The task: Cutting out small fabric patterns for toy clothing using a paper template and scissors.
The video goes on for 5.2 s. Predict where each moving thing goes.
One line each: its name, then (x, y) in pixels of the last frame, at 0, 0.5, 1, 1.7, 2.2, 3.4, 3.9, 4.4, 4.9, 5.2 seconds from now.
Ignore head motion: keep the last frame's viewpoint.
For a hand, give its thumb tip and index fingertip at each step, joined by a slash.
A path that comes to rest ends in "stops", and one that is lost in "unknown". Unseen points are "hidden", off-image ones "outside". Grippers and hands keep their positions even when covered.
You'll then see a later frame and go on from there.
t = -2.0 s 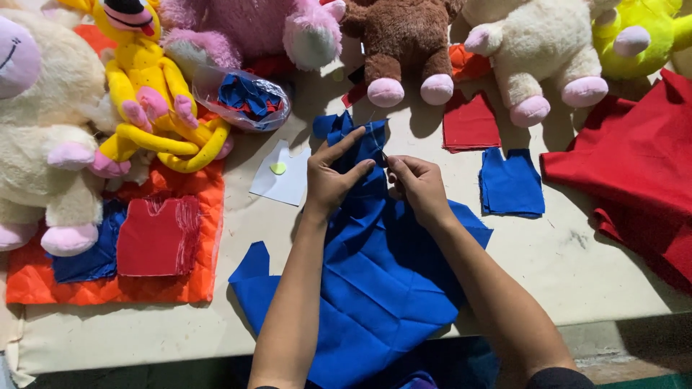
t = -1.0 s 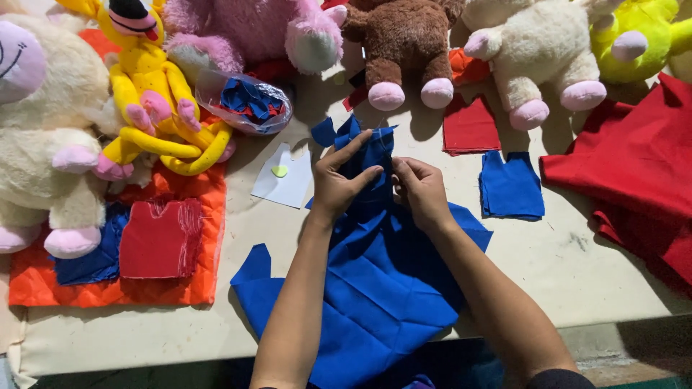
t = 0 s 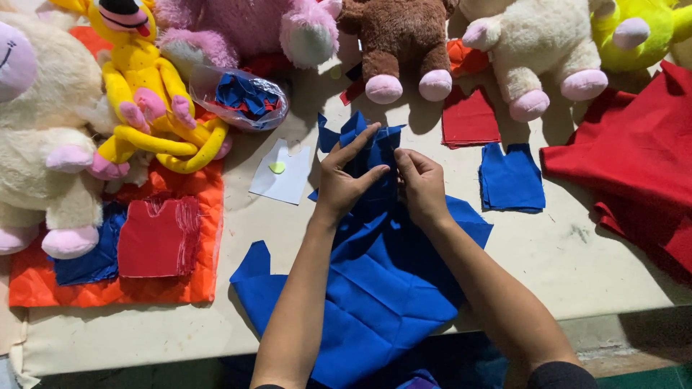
small black thread snips: (395, 155) (397, 150) (396, 144) (397, 148) hidden (410, 152) (404, 150) (417, 139) (419, 127) (413, 141)
small blue fabric scrap: hidden hidden hidden hidden (378, 162) (365, 153) (241, 105) hidden hidden hidden
left hand: (393, 169)/(376, 122) (399, 172)/(384, 125) (400, 177)/(388, 127) (399, 175)/(386, 125) (360, 164)/(353, 139) (368, 152)/(368, 147) (248, 104)/(234, 98) (385, 151)/(360, 174) (362, 152)/(364, 142) (346, 138)/(354, 142)
right hand: (398, 150)/(387, 153) (401, 148)/(391, 156) (400, 143)/(390, 156) (400, 145)/(391, 160) (425, 131)/(417, 134) (388, 151)/(390, 151) (385, 151)/(386, 149) (405, 146)/(405, 139) (413, 132)/(416, 113) (389, 154)/(399, 123)

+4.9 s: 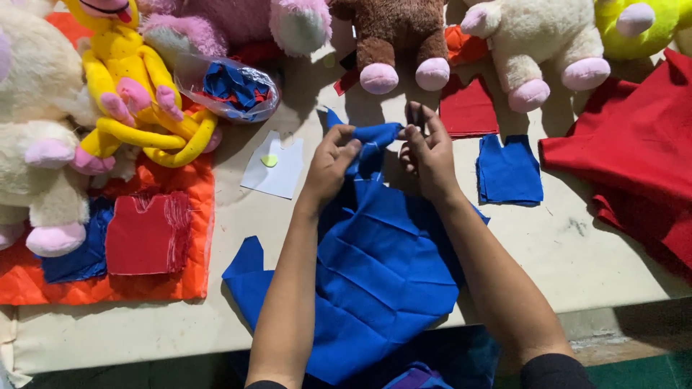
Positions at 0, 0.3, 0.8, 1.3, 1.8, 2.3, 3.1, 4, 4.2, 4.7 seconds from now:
small black thread snips: (415, 119) (409, 134) (416, 135) (402, 142) (398, 156) (395, 157) stops
left hand: (357, 145)/(359, 135) (340, 130)/(348, 135) (370, 156)/(372, 137) (356, 150)/(356, 128) (377, 164)/(370, 130) (377, 169)/(373, 134) (379, 171)/(374, 135) (382, 175)/(378, 134) stops
right hand: (409, 124)/(413, 104) (384, 147)/(395, 114) (387, 147)/(394, 126) (412, 127)/(392, 157) (404, 150)/(403, 170) (399, 152)/(398, 171) stops

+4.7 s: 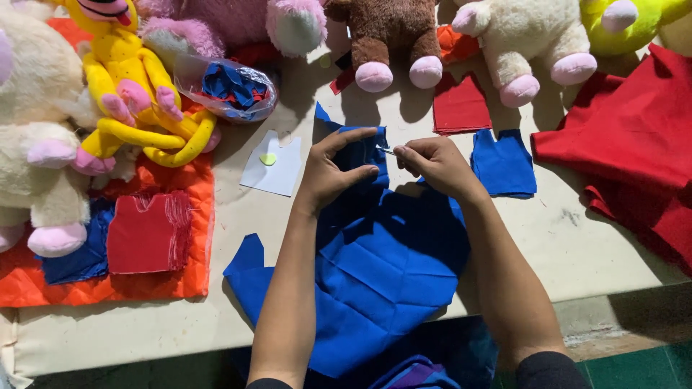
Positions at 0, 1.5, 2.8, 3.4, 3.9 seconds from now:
small black thread snips: (387, 150) (412, 138) (383, 145) stops
left hand: (380, 172)/(375, 129) (369, 154)/(363, 170) (373, 142)/(357, 149) (373, 148)/(360, 155) (370, 148)/(362, 153)
right hand: (398, 148)/(397, 170) (379, 143)/(383, 140) (387, 140)/(385, 167) stops

